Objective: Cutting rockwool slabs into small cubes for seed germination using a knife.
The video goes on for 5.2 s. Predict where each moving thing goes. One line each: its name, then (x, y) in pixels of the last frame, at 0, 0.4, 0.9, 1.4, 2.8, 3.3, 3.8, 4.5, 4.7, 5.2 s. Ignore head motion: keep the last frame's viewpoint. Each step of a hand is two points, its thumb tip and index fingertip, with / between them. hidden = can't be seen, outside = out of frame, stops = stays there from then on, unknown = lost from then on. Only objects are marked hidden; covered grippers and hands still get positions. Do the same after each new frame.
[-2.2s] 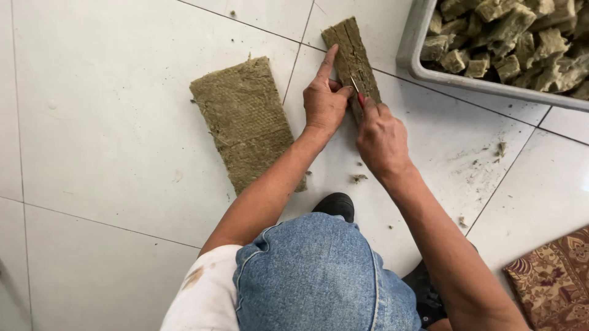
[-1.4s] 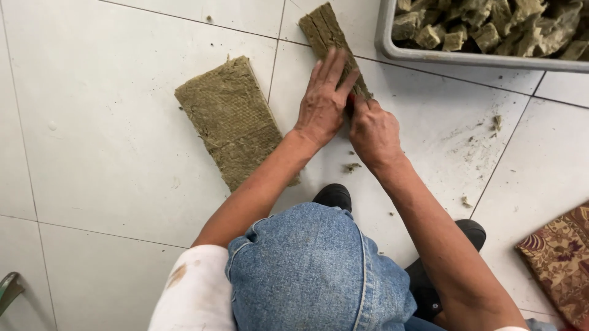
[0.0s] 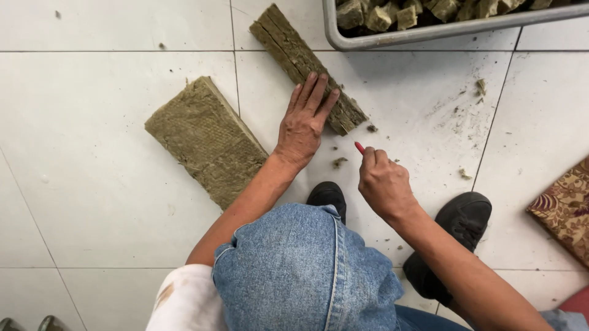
red-handled knife: (358, 146) (357, 144) (379, 164) (406, 136) (369, 136) (363, 97) (377, 95) (379, 93) (379, 95) (365, 98)
narrow rockwool strip: (308, 70) (308, 70) (308, 70) (310, 107) (287, 102) (291, 121) (312, 131) (314, 132) (315, 125) (317, 136)
wide rockwool slab: (210, 143) (210, 143) (210, 143) (219, 145) (169, 167) stops
left hand: (311, 113)/(337, 89) (310, 113)/(335, 89) (300, 91)/(340, 75) (305, 124)/(308, 96) (311, 129)/(266, 97) (319, 109)/(312, 87) (335, 114)/(330, 101) (339, 109)/(334, 102) (344, 115)/(340, 93) (326, 128)/(320, 88)
right hand: (366, 160)/(369, 149) (370, 161)/(370, 154) (383, 171)/(388, 170) (408, 151)/(411, 146) (375, 149)/(376, 141) (354, 110)/(356, 105) (358, 111)/(361, 106) (364, 108)/(365, 103) (360, 110)/(364, 109) (353, 116)/(351, 110)

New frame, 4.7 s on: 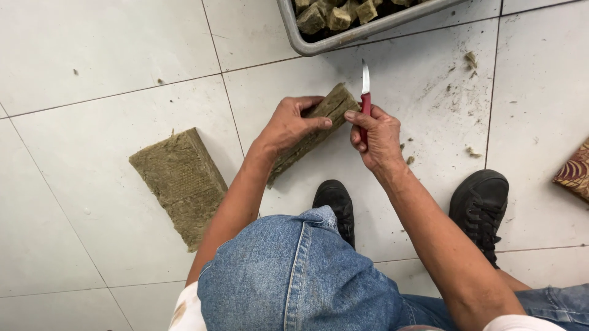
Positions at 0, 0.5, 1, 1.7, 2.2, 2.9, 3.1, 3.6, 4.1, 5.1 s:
red-handled knife: (366, 96) (353, 101) (322, 101) (318, 99) (283, 133) (273, 124) (269, 125) (280, 132) (277, 128) (309, 124)
narrow rockwool strip: (310, 134) (311, 146) (305, 126) (299, 129) (272, 143) (248, 132) (249, 132) (242, 130) (250, 128) (258, 125)
left hand: (330, 123)/(327, 101) (311, 139)/(305, 100) (292, 111)/(287, 101) (288, 105)/(286, 98) (274, 134)/(266, 120) (271, 130)/(245, 118) (270, 130)/(243, 117) (267, 139)/(235, 116) (264, 126)/(236, 100) (259, 123)/(232, 98)
right hand: (348, 114)/(354, 111) (342, 121)/(342, 114) (312, 119)/(315, 117) (307, 127)/(312, 117) (291, 146)/(285, 128) (283, 140)/(277, 122) (279, 139)/(273, 123) (289, 141)/(284, 126) (286, 137)/(280, 120) (317, 131)/(313, 118)

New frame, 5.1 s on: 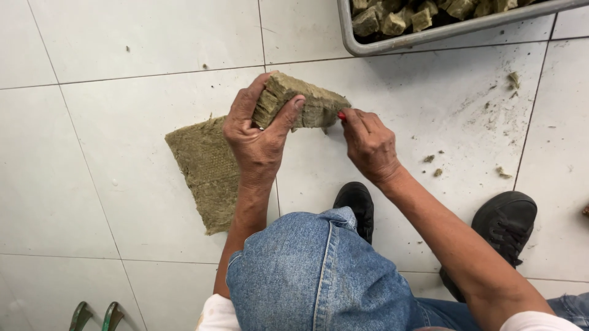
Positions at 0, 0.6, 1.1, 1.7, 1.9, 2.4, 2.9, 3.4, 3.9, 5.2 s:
red-handled knife: (340, 114) (344, 117) (365, 144) (297, 101) (297, 100) (305, 106) (306, 103) (308, 101) (300, 108) (303, 106)
narrow rockwool strip: (300, 103) (295, 101) (308, 116) (326, 115) (327, 114) (327, 114) (327, 116) (326, 115) (324, 117) (328, 113)
left hand: (300, 102)/(277, 76) (286, 100)/(262, 76) (271, 88)/(264, 77) (288, 101)/(281, 80) (289, 103)/(282, 82) (286, 99)/(280, 86) (287, 100)/(280, 91) (284, 99)/(279, 88) (281, 101)/(279, 84) (299, 107)/(290, 86)
right hand: (346, 122)/(345, 108) (352, 127)/(352, 116) (373, 149)/(370, 143) (307, 110)/(304, 98) (306, 108)/(306, 99) (314, 117)/(315, 110) (313, 113)/(312, 105) (315, 112)/(315, 106) (312, 117)/(307, 106) (318, 121)/(315, 107)

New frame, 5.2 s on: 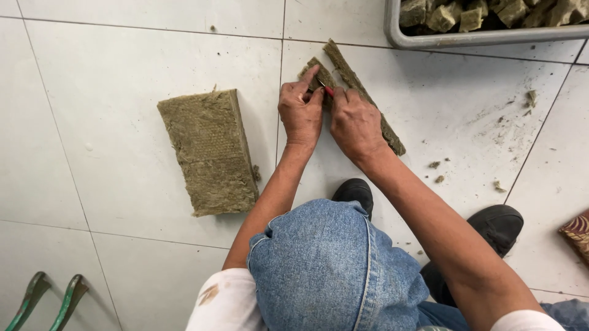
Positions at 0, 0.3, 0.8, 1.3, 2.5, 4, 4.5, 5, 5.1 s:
red-handled knife: (328, 90) (340, 102) (351, 109) (369, 131) (403, 168) (407, 130) (401, 132) (396, 127) (390, 119)
narrow rockwool strip: (348, 107) (348, 107) (348, 107) (348, 107) (345, 102) (351, 129) stops
left hand: (321, 91)/(317, 67) (329, 96)/(321, 70) (344, 106)/(336, 74) (349, 114)/(338, 75) (365, 104)/(322, 73) (386, 131)/(385, 96) (388, 133)/(382, 102) (387, 129)/(380, 110) (387, 129)/(382, 110)
right hand: (341, 108)/(340, 93) (351, 117)/(352, 106) (363, 128)/(364, 120) (380, 149)/(380, 137) (400, 178)/(403, 173) (414, 143)/(419, 129) (402, 147)/(411, 132) (400, 144)/(405, 129) (396, 143)/(400, 125)

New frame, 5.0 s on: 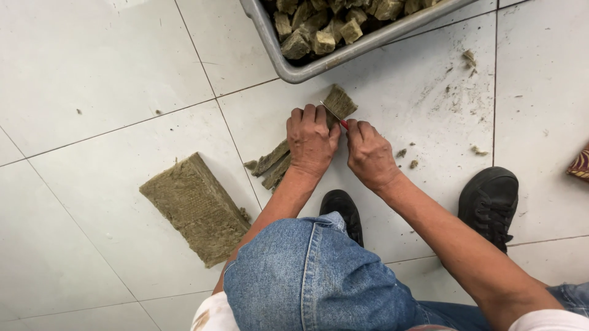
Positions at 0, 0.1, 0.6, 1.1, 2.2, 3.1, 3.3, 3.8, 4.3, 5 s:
red-handled knife: (341, 121) (336, 116) (355, 140) (360, 134) (345, 134) (344, 154) (330, 139) (344, 129) (343, 130) (348, 133)
narrow rockwool strip: (300, 138) (300, 136) (302, 141) (302, 145) (311, 140) (288, 153) (292, 155) (318, 124) (313, 130) (308, 136)
left hand: (336, 126)/(322, 111) (336, 125)/(323, 111) (334, 130)/(320, 111) (337, 145)/(312, 107) (336, 135)/(321, 113) (316, 138)/(299, 121) (321, 141)/(305, 122) (337, 146)/(311, 106) (331, 132)/(319, 108) (337, 130)/(323, 108)
right hand: (352, 136)/(350, 121) (351, 135)/(347, 118) (367, 157)/(365, 141) (366, 144)/(367, 136) (359, 152)/(355, 134) (358, 170)/(356, 158) (344, 156)/(342, 146) (349, 144)/(353, 133) (354, 143)/(356, 134) (358, 148)/(357, 136)

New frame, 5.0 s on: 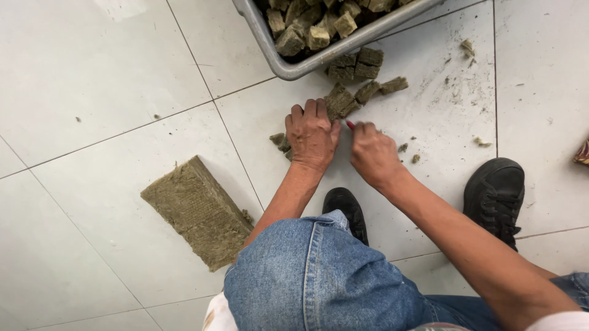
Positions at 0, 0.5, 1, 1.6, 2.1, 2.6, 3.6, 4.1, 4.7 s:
red-handled knife: (349, 124) (340, 125) (355, 117) (332, 126) (334, 127) (336, 129) (343, 138) (336, 140) (346, 116)
narrow rockwool strip: (307, 129) (293, 132) (306, 129) (315, 124) (317, 123) (318, 123) (310, 125) (299, 129) (320, 113)
left hand: (337, 122)/(321, 100) (321, 124)/(305, 110) (327, 122)/(300, 101) (320, 147)/(301, 114) (330, 136)/(310, 113) (328, 133)/(311, 112) (326, 135)/(308, 114) (317, 130)/(294, 115) (342, 130)/(297, 108)
right hand: (359, 139)/(357, 126) (358, 146)/(356, 138) (362, 128)/(365, 131) (339, 137)/(345, 135) (344, 137)/(348, 133) (353, 143)/(352, 134) (358, 152)/(355, 143) (351, 154)/(350, 148) (353, 127)/(360, 128)

